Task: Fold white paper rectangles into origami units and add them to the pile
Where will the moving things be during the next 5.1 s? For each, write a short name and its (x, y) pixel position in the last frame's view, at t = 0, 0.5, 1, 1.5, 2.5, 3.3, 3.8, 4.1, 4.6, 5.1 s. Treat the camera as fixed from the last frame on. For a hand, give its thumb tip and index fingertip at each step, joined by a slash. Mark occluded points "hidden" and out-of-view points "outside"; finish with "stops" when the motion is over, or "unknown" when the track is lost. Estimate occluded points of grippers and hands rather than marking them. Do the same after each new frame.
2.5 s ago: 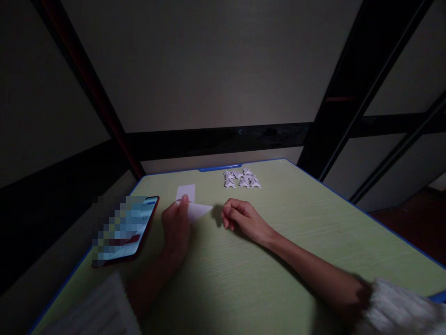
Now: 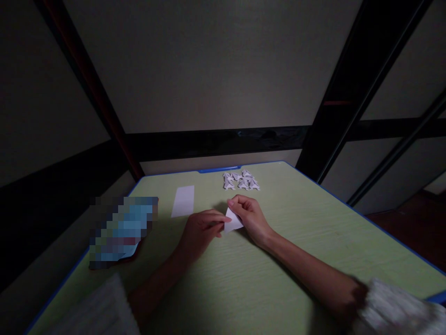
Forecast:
white origami paper: (233, 221) (227, 218) (229, 228) (223, 224) (222, 219) (221, 217) (226, 220) (232, 230) (232, 222) (223, 217)
left hand: (224, 225)/(232, 225) (222, 216)/(223, 219) (227, 223)/(221, 225) (223, 220)/(215, 215) (223, 214)/(227, 222) (223, 215)/(221, 225) (223, 223)/(220, 233) (227, 225)/(220, 238) (227, 213)/(213, 231) (221, 209)/(213, 225)
right hand: (227, 201)/(232, 211) (227, 207)/(224, 207) (228, 218)/(223, 215) (221, 217)/(220, 215) (223, 207)/(227, 213) (223, 208)/(232, 216) (221, 218)/(225, 226) (224, 222)/(227, 233) (225, 212)/(232, 218) (221, 211)/(227, 221)

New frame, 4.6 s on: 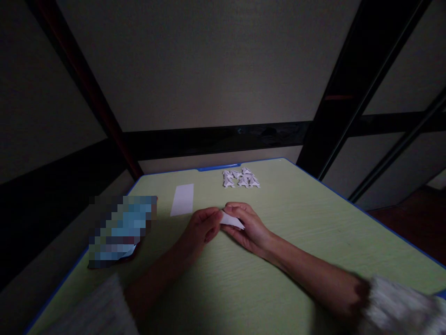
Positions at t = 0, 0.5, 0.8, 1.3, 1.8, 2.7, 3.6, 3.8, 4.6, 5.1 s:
white origami paper: (231, 221) (222, 216) (217, 212) (217, 211) (219, 211) (224, 216) (218, 211) (220, 214) (219, 220) (220, 211)
left hand: (226, 212)/(211, 230) (220, 208)/(212, 224) (217, 205)/(213, 221) (214, 205)/(205, 228) (214, 204)/(208, 224) (225, 214)/(218, 232) (216, 208)/(210, 229) (219, 211)/(214, 229) (220, 216)/(224, 238) (219, 209)/(222, 220)
right hand: (224, 211)/(231, 217) (220, 210)/(226, 220) (219, 209)/(226, 224) (219, 207)/(229, 225) (222, 204)/(223, 219) (220, 213)/(225, 224) (220, 212)/(234, 226) (220, 210)/(230, 226) (216, 236)/(231, 234) (223, 208)/(226, 226)

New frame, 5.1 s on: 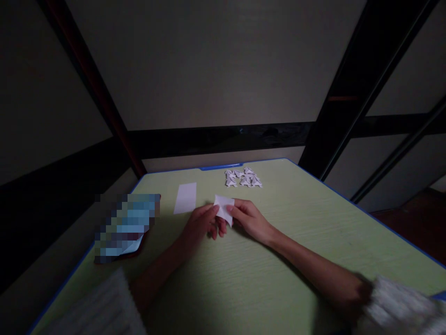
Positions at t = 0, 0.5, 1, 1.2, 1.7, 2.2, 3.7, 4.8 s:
white origami paper: (224, 208) (227, 201) (226, 207) (225, 210) (226, 221) (228, 219) (218, 217) (221, 203)
left hand: (223, 206)/(225, 218) (220, 206)/(221, 219) (215, 210)/(205, 215) (220, 207)/(218, 212) (232, 217)/(221, 222) (218, 205)/(217, 214) (223, 212)/(220, 219) (211, 207)/(208, 208)
right hand: (227, 206)/(230, 224) (235, 194)/(239, 205) (228, 199)/(233, 211) (224, 205)/(231, 218) (231, 203)/(232, 227) (228, 204)/(234, 216) (220, 210)/(226, 226) (233, 201)/(236, 204)

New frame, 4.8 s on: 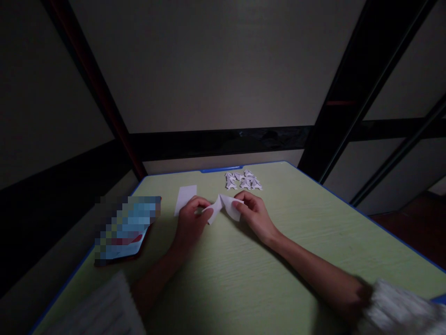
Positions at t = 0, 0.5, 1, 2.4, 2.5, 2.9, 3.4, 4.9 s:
white origami paper: (222, 206) (224, 209) (223, 198) (225, 219) (225, 219) (227, 222) (222, 230) (223, 236)
left hand: (212, 209)/(209, 211) (209, 204)/(205, 211) (215, 207)/(213, 207) (222, 212)/(222, 203) (222, 212)/(222, 203) (221, 210)/(224, 214) (223, 213)/(222, 212) (226, 220)/(218, 221)
right hand: (234, 204)/(237, 207) (239, 196)/(244, 202) (238, 197)/(244, 198) (229, 206)/(230, 215) (230, 205)/(230, 212) (229, 207)/(230, 215) (228, 213)/(227, 211) (223, 219)/(223, 217)

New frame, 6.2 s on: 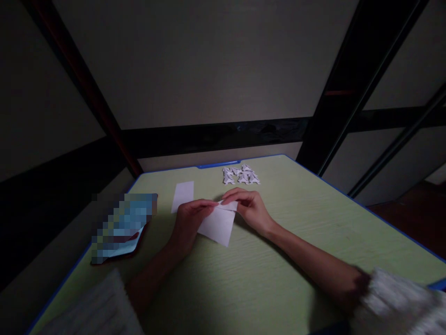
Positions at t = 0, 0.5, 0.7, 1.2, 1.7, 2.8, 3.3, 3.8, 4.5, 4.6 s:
white origami paper: (220, 221) (218, 222) (218, 222) (227, 230) (224, 233) (221, 241) (220, 242) (217, 232) stops
left hand: (215, 208)/(217, 206) (217, 206)/(216, 210) (216, 206)/(216, 210) (224, 214)/(225, 220) (223, 212)/(222, 219) (228, 214)/(220, 222) (228, 215)/(222, 223) (223, 207)/(218, 216) (219, 213)/(217, 214) (219, 211)/(217, 213)
right hand: (229, 203)/(223, 206) (232, 205)/(221, 198) (230, 196)/(224, 199) (224, 208)/(225, 213) (228, 204)/(232, 209) (227, 212)/(230, 220) (224, 218)/(233, 230) (231, 194)/(233, 213) (224, 216)/(230, 221) (225, 215)/(230, 220)

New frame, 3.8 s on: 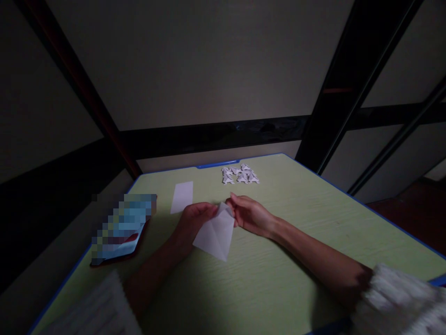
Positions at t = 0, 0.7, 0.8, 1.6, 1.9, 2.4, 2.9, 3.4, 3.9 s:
white origami paper: (217, 233) (214, 232) (214, 231) (212, 223) (213, 227) (217, 239) (217, 239) (217, 236) (220, 222)
left hand: (222, 207)/(218, 216) (218, 213)/(217, 214) (218, 211)/(216, 213) (212, 202)/(212, 209) (218, 206)/(215, 213) (223, 218)/(219, 221) (224, 215)/(219, 222) (221, 212)/(217, 219) (215, 206)/(215, 211)
right hand: (229, 194)/(232, 213) (223, 216)/(229, 221) (224, 215)/(229, 220) (222, 209)/(227, 214) (232, 210)/(228, 214) (223, 214)/(230, 220) (225, 211)/(230, 221) (224, 211)/(231, 218) (221, 208)/(225, 213)

